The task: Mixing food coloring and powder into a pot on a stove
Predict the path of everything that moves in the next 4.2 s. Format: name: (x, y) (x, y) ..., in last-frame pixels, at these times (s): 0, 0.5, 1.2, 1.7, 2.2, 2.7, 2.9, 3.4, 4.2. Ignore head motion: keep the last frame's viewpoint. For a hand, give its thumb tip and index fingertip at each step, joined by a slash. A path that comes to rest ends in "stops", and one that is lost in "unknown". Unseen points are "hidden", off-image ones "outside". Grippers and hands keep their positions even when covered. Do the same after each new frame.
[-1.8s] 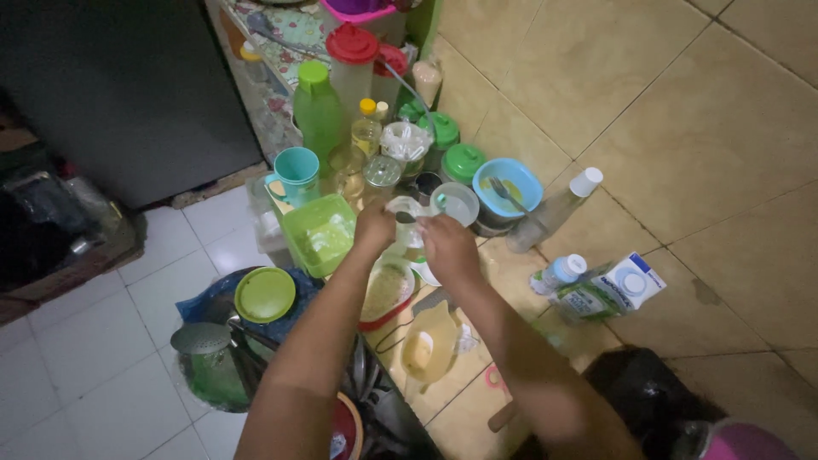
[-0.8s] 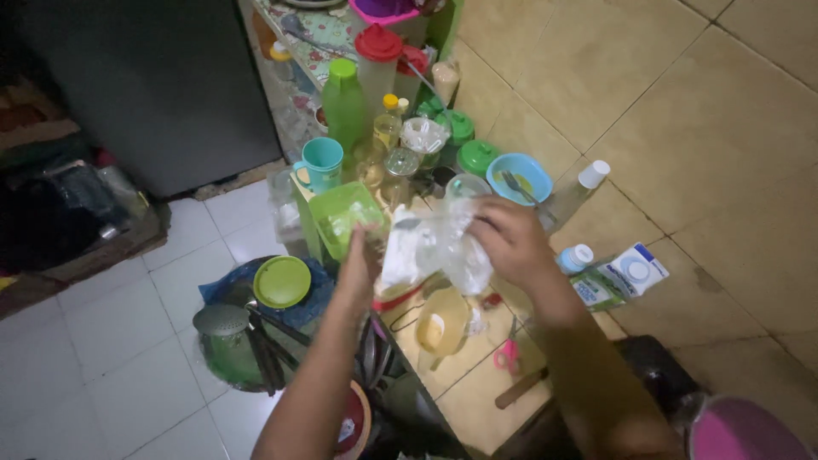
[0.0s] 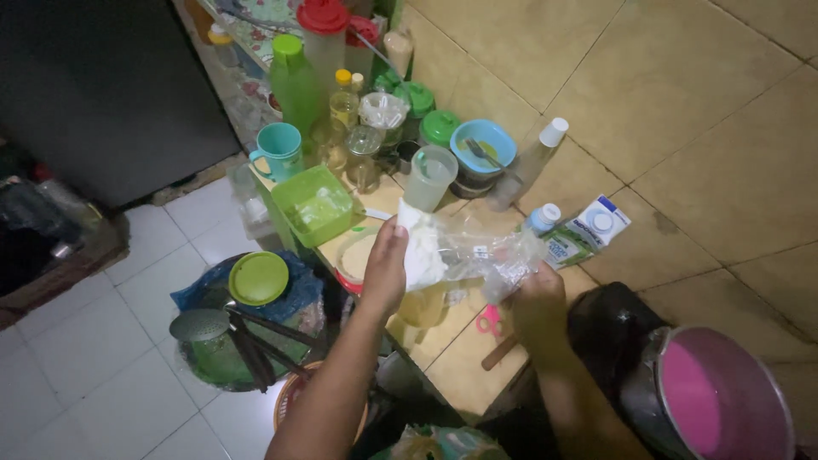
clear plastic bag of white powder: (450, 250) (448, 256) (420, 250) (374, 248) (348, 246) (453, 232) (479, 208) (482, 206) (469, 200)
metal spoon: (492, 259) (489, 260) (499, 255) (496, 247) (428, 299) (414, 302) stops
left hand: (394, 228)/(400, 215) (390, 237)/(394, 223) (359, 243)/(360, 233) (316, 252)/(325, 242) (289, 250)/(310, 237) (411, 221)/(425, 224) (430, 200)/(425, 203) (318, 150)/(307, 152) (318, 161)/(316, 164)
right hand: (517, 267)/(500, 264) (533, 261)/(520, 253) (548, 253)/(534, 245) (556, 250)/(543, 242) (437, 318)/(431, 322) (467, 224)/(521, 159) (512, 194)/(544, 152) (490, 205)/(514, 187) (482, 231)/(496, 192)

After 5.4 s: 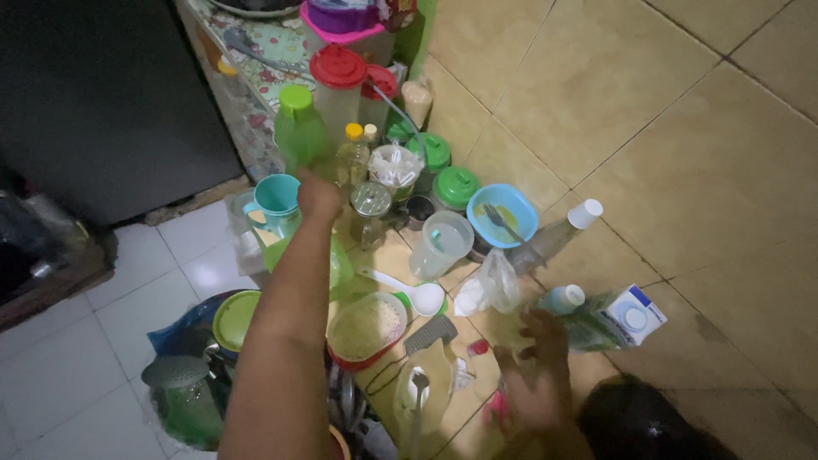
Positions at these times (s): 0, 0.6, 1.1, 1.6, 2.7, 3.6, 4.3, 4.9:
amber glass mug: (330, 178) (322, 180) (373, 354) (354, 334) (356, 331) (362, 343) (311, 159) (321, 174)
left hand: (324, 187)/(311, 178) (308, 177)/(295, 164) (368, 326)/(364, 318) (387, 320)/(378, 316) (390, 331)/(383, 328) (349, 331)/(339, 315) (304, 175)/(286, 166) (341, 178)/(305, 188)
right hand: (498, 356)/(523, 316) (503, 387)/(520, 351) (506, 429)/(513, 408) outside/(556, 455) outside outside/(561, 459) (550, 436)/(554, 411) (543, 423)/(548, 399)

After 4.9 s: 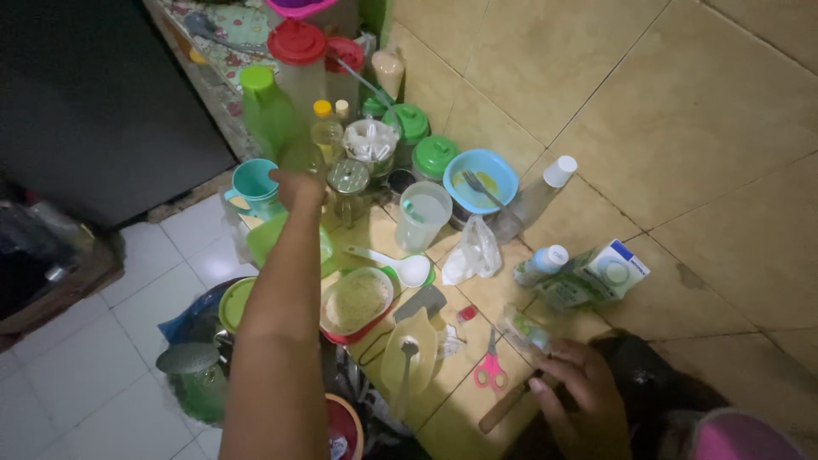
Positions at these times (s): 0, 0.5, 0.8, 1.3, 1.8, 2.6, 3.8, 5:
metal spoon: (405, 376) (405, 376) (405, 376) (405, 376) (405, 376) (427, 352) outside outside
yellow plastic jug: (409, 356) (409, 356) (409, 356) (409, 356) (409, 356) (423, 345) outside outside
amber glass mug: (302, 161) (307, 173) (308, 177) (311, 178) (325, 188) stops
left hand: (322, 163)/(287, 177) (316, 181)/(276, 167) (314, 182)/(280, 165) (326, 209)/(294, 184) (326, 182)/(315, 192) (415, 398)/(411, 403) outside outside
right hand: (535, 391)/(539, 368) (535, 391)/(539, 363) (533, 388)/(539, 362) (535, 393)/(540, 365) (466, 411)/(462, 373) (438, 378)/(441, 377) outside outside

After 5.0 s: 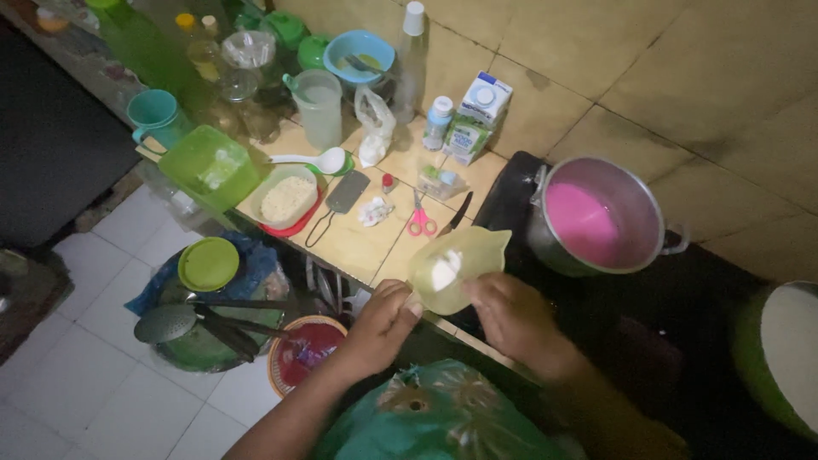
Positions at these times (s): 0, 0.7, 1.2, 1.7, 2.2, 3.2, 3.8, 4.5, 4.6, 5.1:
metal spoon: (460, 276) (464, 249) (461, 257) (422, 271) (456, 248) (449, 274) (473, 269) (543, 252) (604, 234) (591, 216)
yellow plastic jug: (456, 268) (438, 254) (436, 251) (428, 244) (436, 251) (449, 258) (447, 253) (470, 244) (472, 243) (449, 235)
left hand: (418, 307)/(422, 307) (405, 299)/(406, 293) (417, 300)/(409, 304) (405, 288)/(399, 296) (412, 294)/(403, 301) (421, 296)/(415, 306) (421, 298)/(415, 303) (435, 282)/(434, 283) (430, 284)/(440, 275) (413, 274)/(418, 278)
right hand: (476, 296)/(465, 282) (497, 246)/(486, 242) (495, 258)/(480, 256) (445, 301)/(434, 289) (472, 277)/(462, 272) (471, 293)/(464, 285) (494, 309)/(494, 303) (619, 262)/(617, 270) (686, 258)/(667, 253) (624, 206)/(612, 214)

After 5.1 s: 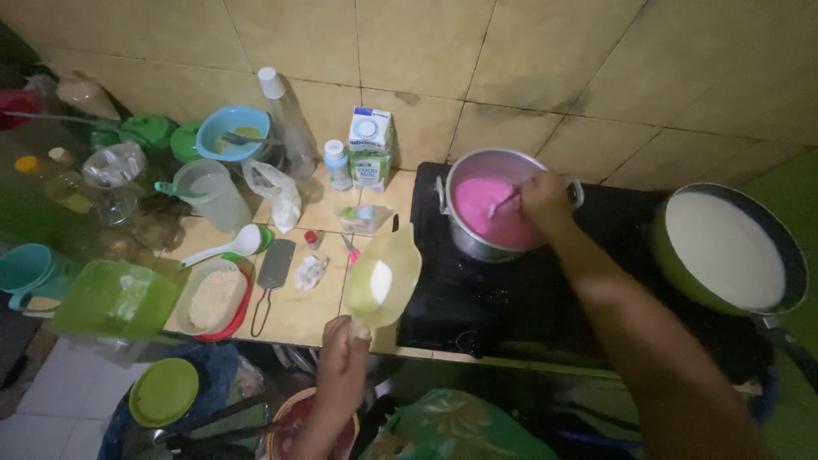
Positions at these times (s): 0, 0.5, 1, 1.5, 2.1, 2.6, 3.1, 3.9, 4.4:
metal spoon: (505, 201) (497, 199) (502, 196) (509, 201) (506, 197) (540, 178) (480, 250) (410, 321) (397, 332)
yellow plastic jug: (382, 277) (377, 277) (378, 279) (377, 285) (382, 290) (390, 283) (421, 273) (413, 294) (405, 312)
left hand: (361, 331)/(369, 331) (357, 335)/(354, 324) (357, 338)/(359, 330) (357, 343)/(360, 334) (358, 349)/(361, 342) (368, 338)/(374, 328) (404, 324)/(405, 314) (385, 357)/(385, 335) (379, 368)/(385, 356)
right hand: (528, 181)/(522, 191) (525, 184)/(519, 189) (525, 182)/(517, 188) (525, 177)/(534, 184) (499, 173)/(506, 194) (592, 172)/(579, 172) (561, 253)/(545, 241) (447, 352)/(429, 339) (437, 356)/(420, 346)

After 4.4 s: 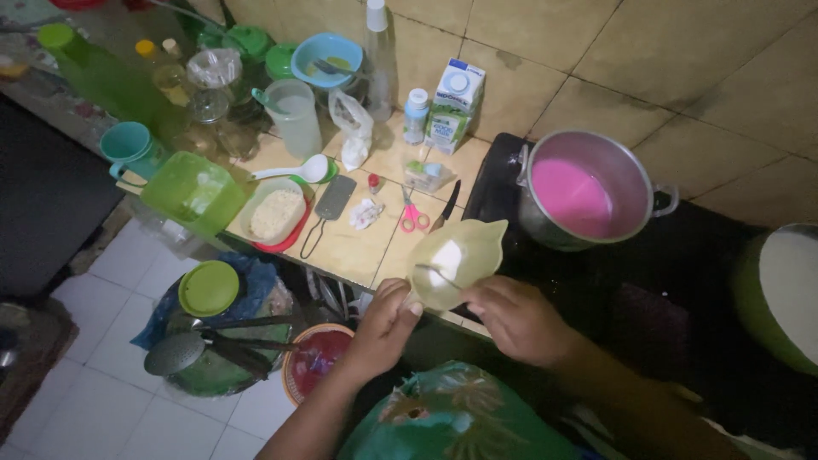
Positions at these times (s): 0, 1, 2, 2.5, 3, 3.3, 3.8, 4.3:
metal spoon: (444, 277) (423, 251) hidden hidden hidden hidden hidden hidden
yellow plastic jug: (455, 262) (404, 256) (286, 240) (270, 246) (269, 241) (270, 245) (268, 249) (270, 255)
left hand: (418, 306)/(424, 298) (375, 299)/(374, 302) (278, 292)/(274, 280) (266, 296)/(265, 283) (263, 291)/(261, 277) (265, 299)/(262, 281) (262, 301)/(260, 288) (259, 306)/(264, 292)
right hand: (476, 311)/(464, 296) (456, 266)/(449, 269) (285, 86)/(290, 92) (294, 98)/(298, 98) (283, 66)/(283, 66) (285, 84)/(285, 70) (280, 87)/(284, 86) (305, 70)/(307, 67)

